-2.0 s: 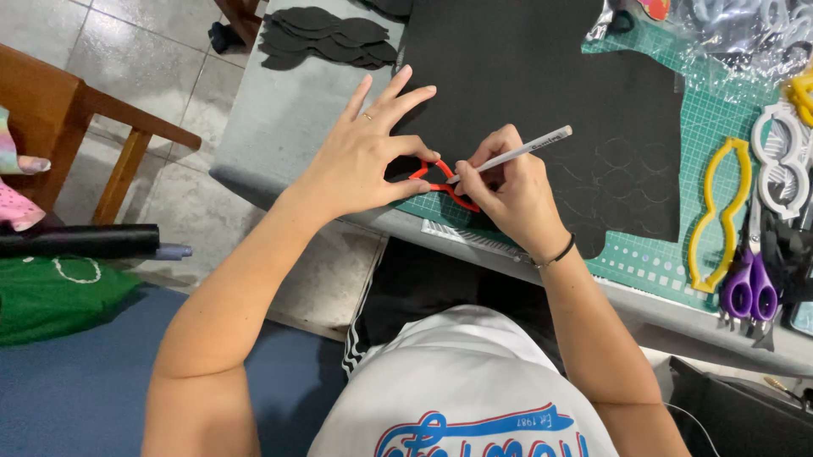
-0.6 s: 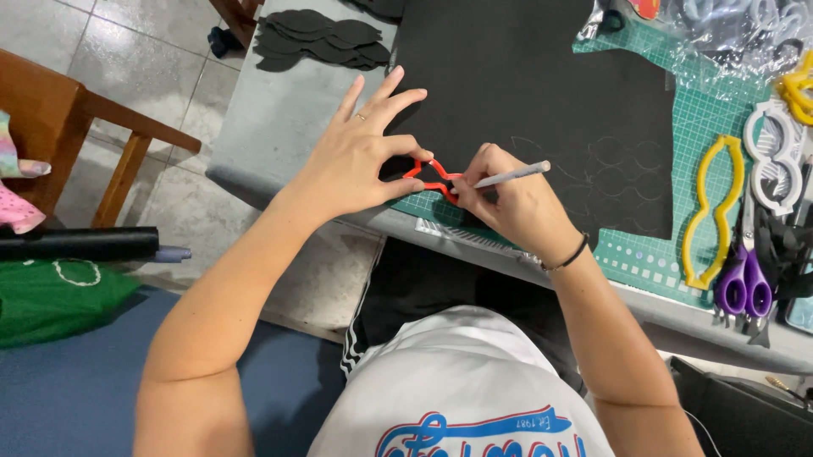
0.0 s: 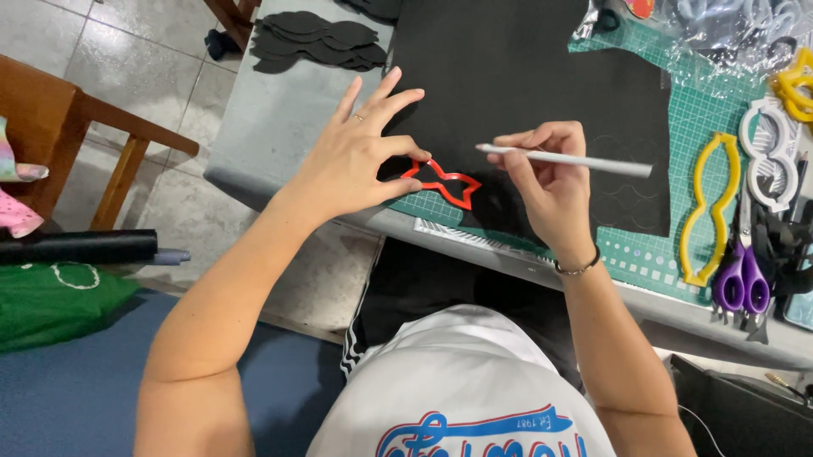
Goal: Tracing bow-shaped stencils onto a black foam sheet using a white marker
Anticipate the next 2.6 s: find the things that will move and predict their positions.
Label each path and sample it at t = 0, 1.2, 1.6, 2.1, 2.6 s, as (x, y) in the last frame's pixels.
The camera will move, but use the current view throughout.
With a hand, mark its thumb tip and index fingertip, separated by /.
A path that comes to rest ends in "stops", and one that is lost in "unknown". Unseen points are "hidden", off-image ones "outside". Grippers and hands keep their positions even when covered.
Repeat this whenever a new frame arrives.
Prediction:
white marker pen: (564, 159) (527, 189) (532, 177) (536, 186) (698, 260)
red bow stencil: (440, 180) (440, 180) (438, 181) (440, 182) (334, 117)
left hand: (420, 185)/(424, 159) (422, 187)/(422, 162) (420, 185)/(421, 162) (422, 188)/(423, 163) (313, 142)/(299, 113)
right hand: (511, 150)/(533, 145) (478, 182)/(496, 187) (486, 170)/(504, 176) (485, 175)/(505, 182) (664, 220)/(672, 236)

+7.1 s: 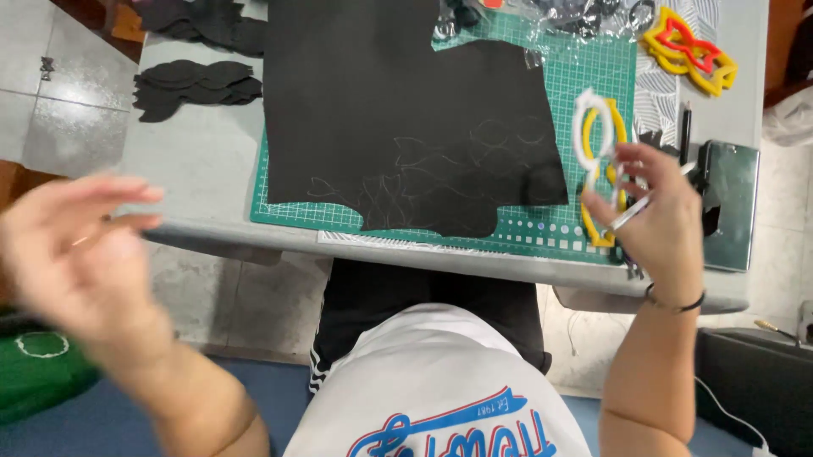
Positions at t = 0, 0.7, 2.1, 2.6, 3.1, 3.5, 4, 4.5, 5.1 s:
white marker pen: (650, 198) (578, 192) (653, 223) (653, 200) (659, 187) (460, 170) (501, 184) stops
white double-ring bow stencil: (598, 152) (533, 152) (582, 186) (588, 166) (595, 149) (396, 167) (402, 168) (410, 167) (410, 168)
large black foam sheet: (400, 104) (378, 115) (460, 162) (460, 148) (453, 128) (455, 116) stops
left hand: (117, 228)/(84, 188) (287, 156)/(240, 109) (352, 166)/(362, 134) (379, 92)/(404, 45) (380, 60)/(384, 6) (372, 204)/(358, 110) (380, 202)/(366, 139) (384, 199)/(372, 139) (381, 201)/(371, 145)
right hand: (589, 193)/(622, 149) (520, 190)/(553, 142) (572, 214)/(620, 175) (577, 193)/(621, 156) (582, 178)/(638, 142) (414, 204)/(415, 142) (450, 195)/(455, 158) (456, 183)/(460, 160) (461, 178)/(461, 154)

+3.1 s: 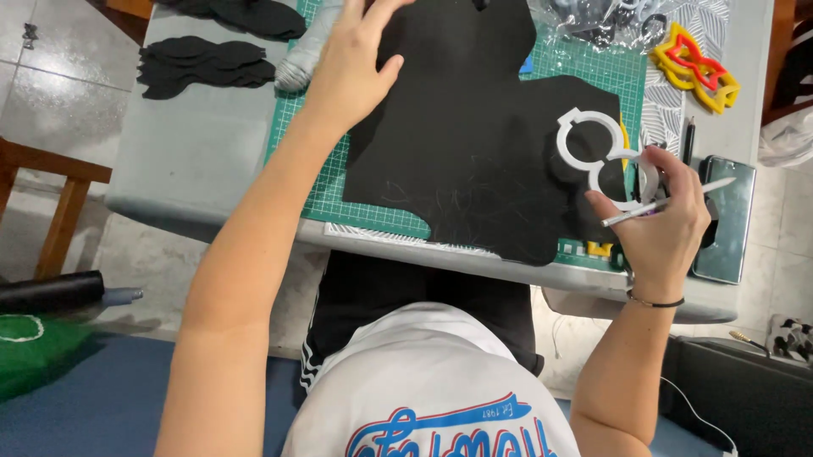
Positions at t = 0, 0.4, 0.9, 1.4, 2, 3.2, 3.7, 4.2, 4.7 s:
white marker pen: (668, 202) (476, 172) (514, 188) (518, 187) (520, 187) (519, 184) (520, 184) (519, 184) (520, 141)
white double-ring bow stencil: (607, 160) (411, 165) (415, 167) stops
left hand: (400, 55)/(411, 1) (385, 200)/(378, 104) (390, 199)/(381, 135) (394, 197)/(387, 135) (391, 199)/(385, 141) (389, 192)/(384, 137) (396, 189)/(384, 134) (400, 194)/(401, 132) (397, 192)/(399, 137)
right hand: (592, 188)/(650, 156) (426, 203)/(433, 141) (461, 196)/(469, 160) (469, 185)/(474, 162) (474, 180)/(476, 156) (471, 179)/(477, 153) (473, 178)/(475, 156) (473, 179)/(474, 158) (479, 131)/(475, 121)

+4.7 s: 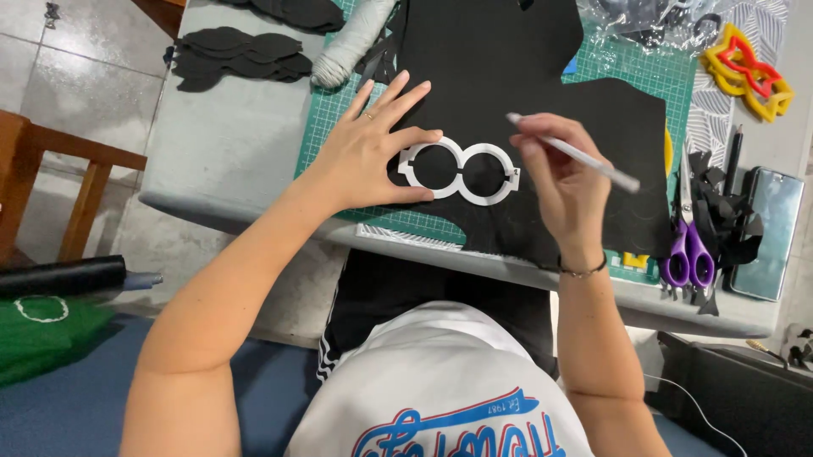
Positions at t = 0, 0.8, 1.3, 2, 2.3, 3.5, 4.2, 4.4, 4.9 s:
white marker pen: (572, 151) (476, 146) (492, 164) (513, 171) (480, 145) (538, 155) (535, 151) (548, 158) (564, 185)
right hand: (527, 138)/(524, 128) (431, 147)/(454, 149) (460, 145)/(476, 158) (474, 152)/(492, 165) (444, 133)/(461, 144) (495, 144)/(515, 156) (493, 140)/(511, 150) (512, 144)/(528, 156) (529, 162)/(542, 176)

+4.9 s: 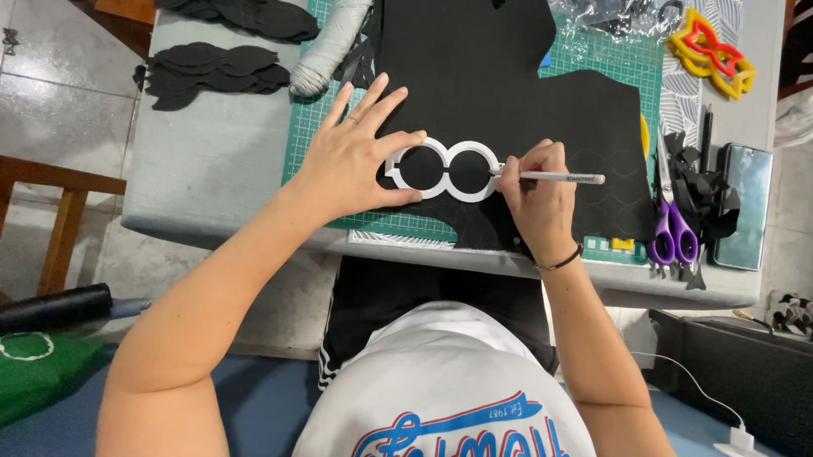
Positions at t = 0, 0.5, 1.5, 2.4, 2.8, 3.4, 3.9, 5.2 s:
white marker pen: (549, 176) (535, 151) (539, 154) (463, 149) (458, 152) (471, 130) (487, 124) (465, 128)
right hand: (512, 157)/(527, 169) (495, 139)/(512, 149) (503, 145)/(519, 156) (416, 151)/(436, 155) (413, 155)/(431, 159) (436, 160)/(450, 161) (444, 146)/(461, 145) (411, 138)/(435, 138)

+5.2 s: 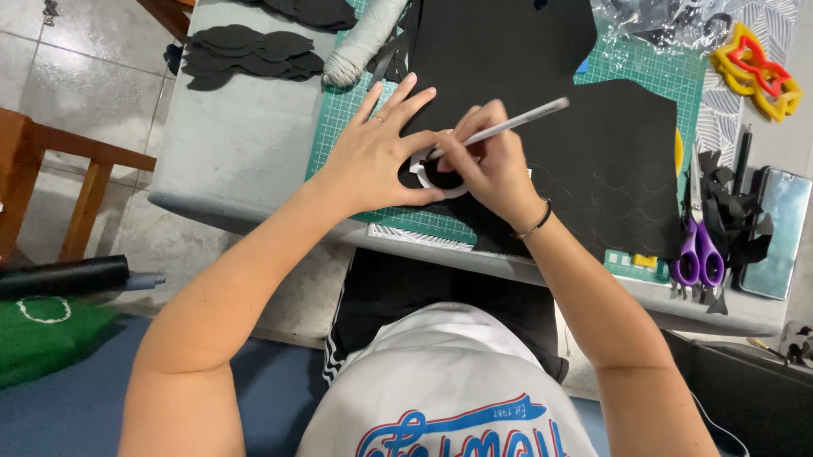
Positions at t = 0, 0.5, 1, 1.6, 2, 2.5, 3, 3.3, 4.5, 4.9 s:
white marker pen: (498, 129) (545, 184) (538, 181) (577, 144) (549, 165) (550, 161) (559, 143) (564, 145) (544, 155) (549, 131)
left hand: (442, 193)/(447, 138) (444, 194)/(452, 138) (488, 201)/(502, 140) (485, 202)/(498, 150) stops
right hand: (441, 136)/(466, 138) (510, 181)/(509, 148) (494, 198)/(506, 149) (531, 157)/(545, 151) (502, 163)/(522, 167) (506, 177)/(524, 180) (518, 165)/(539, 162) (521, 164)/(540, 163) (495, 162)/(514, 165) (514, 168)/(528, 161)

